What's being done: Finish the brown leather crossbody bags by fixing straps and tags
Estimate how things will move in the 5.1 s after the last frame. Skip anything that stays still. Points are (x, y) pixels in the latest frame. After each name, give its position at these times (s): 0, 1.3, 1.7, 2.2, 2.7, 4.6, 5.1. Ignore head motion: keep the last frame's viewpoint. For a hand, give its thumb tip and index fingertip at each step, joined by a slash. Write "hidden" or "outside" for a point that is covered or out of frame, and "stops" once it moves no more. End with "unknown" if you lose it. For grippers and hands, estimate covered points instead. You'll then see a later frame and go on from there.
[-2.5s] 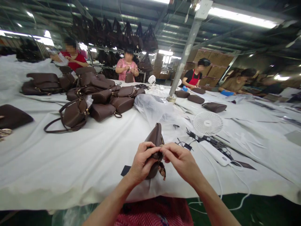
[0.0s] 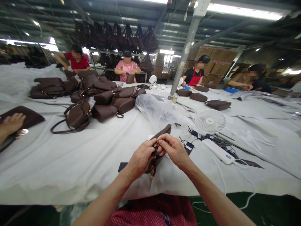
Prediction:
brown leather bag: (157, 147) (156, 150) (156, 156) (159, 155) (158, 153) hidden hidden
brown leather crossbody bag with plastic stuffing: (79, 114) (79, 114) (79, 114) (79, 114) (79, 114) (73, 116) (70, 115)
left hand: (153, 156)/(159, 149) (153, 157)/(151, 147) (146, 164)/(153, 147) (150, 164)/(155, 149) (157, 163)/(157, 148) (92, 120)/(84, 110) (63, 109)/(62, 109)
right hand: (158, 141)/(157, 142) (151, 147)/(153, 147) (156, 151)/(159, 148) (153, 152)/(151, 150) (159, 153)/(152, 148) unknown

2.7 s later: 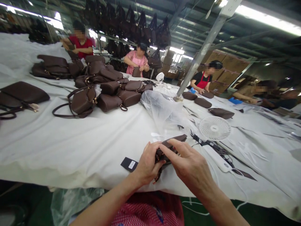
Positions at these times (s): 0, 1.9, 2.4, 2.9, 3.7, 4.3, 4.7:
brown leather crossbody bag with plastic stuffing: (83, 102) (79, 101) (75, 99) (129, 154) (146, 154) (146, 152) (148, 147)
left hand: (162, 161)/(164, 147) (96, 108)/(90, 96) (68, 92)/(67, 91) (136, 162)/(138, 144) (131, 153)/(137, 149) (134, 143)/(139, 139) (138, 138)/(144, 129)

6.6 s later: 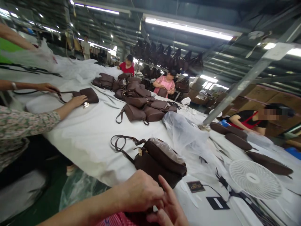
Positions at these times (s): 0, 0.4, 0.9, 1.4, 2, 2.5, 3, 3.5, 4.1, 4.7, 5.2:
black hang tag with cord: (140, 217) (136, 186) (146, 155) (147, 158) (143, 158) (145, 156) (144, 158) (136, 154) (135, 153) (137, 154) (138, 154)
left hand: (161, 204)/(156, 203) (143, 167)/(141, 174) (139, 149)/(144, 147) (145, 146)/(148, 144) (145, 139)/(145, 141) (144, 137)/(144, 140) (147, 143)/(145, 141) (140, 140)/(140, 138) (142, 136)/(141, 134) (144, 139)/(145, 141) (142, 140)/(145, 141)

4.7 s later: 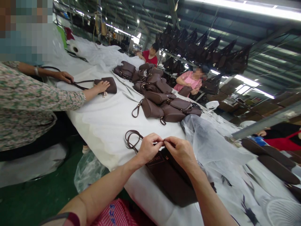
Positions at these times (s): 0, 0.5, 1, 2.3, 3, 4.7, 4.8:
brown leather crossbody bag with plastic stuffing: (173, 178) (174, 178) (175, 177) (164, 172) (177, 174) (191, 190) (196, 194)
black hang tag with cord: (154, 159) (156, 160) (160, 159) (153, 137) (137, 138) (136, 166) (159, 154)
left hand: (164, 143)/(164, 146) (160, 143)/(164, 146) (162, 146)/(163, 147) (149, 140)/(148, 138) (128, 134)/(129, 137) (159, 158)/(165, 152) (168, 151)/(174, 145)
right hand: (166, 142)/(163, 143) (167, 142)/(163, 143) (169, 140)/(167, 142) (160, 139)/(158, 141) (176, 165)/(173, 141) (128, 188)/(125, 164) (142, 207)/(136, 167)

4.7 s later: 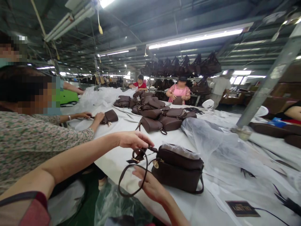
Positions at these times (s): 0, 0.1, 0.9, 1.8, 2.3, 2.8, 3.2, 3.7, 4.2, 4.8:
brown leather crossbody bag with plastic stuffing: (179, 169) (178, 167) (172, 164) (171, 160) (170, 161) (171, 164) (172, 161) (166, 155) stops
black hang tag with cord: (135, 159) (148, 148) (137, 159) (142, 147) (141, 151) (143, 152) (144, 152) (141, 148) stops
left hand: (147, 149)/(154, 147) (151, 144)/(159, 141) (161, 140)/(161, 138) (154, 112)/(152, 113) (175, 127)/(174, 124) (171, 115)/(172, 119) (153, 110)/(151, 113) (155, 104)/(152, 109) (153, 104)/(150, 109) (148, 107)/(146, 109)
right hand: (136, 183)/(131, 167) (143, 185)/(137, 164) (252, 95)/(258, 110) (208, 153)/(214, 164) (184, 128)/(192, 136) (172, 130)/(175, 137) (192, 142)/(195, 152) (205, 129)/(202, 135) (200, 136)/(196, 135) (212, 150)/(212, 153)

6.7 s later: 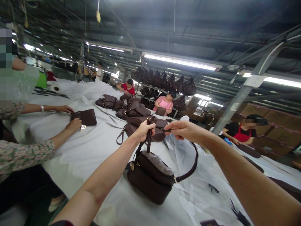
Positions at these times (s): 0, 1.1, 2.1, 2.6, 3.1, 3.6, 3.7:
brown leather crossbody bag with plastic stuffing: (151, 178) (154, 175) (157, 175) (159, 174) (169, 181) stops
left hand: (157, 125)/(152, 124) (166, 130)/(161, 127) (168, 154)/(173, 143) (165, 150)/(161, 150) (175, 153)/(170, 153) stops
right hand: (170, 135)/(165, 132) (167, 147)/(166, 142) (167, 146)/(167, 141) (198, 155)/(195, 157) (195, 222)/(195, 216) (195, 223)/(197, 220) (195, 223)/(196, 222)

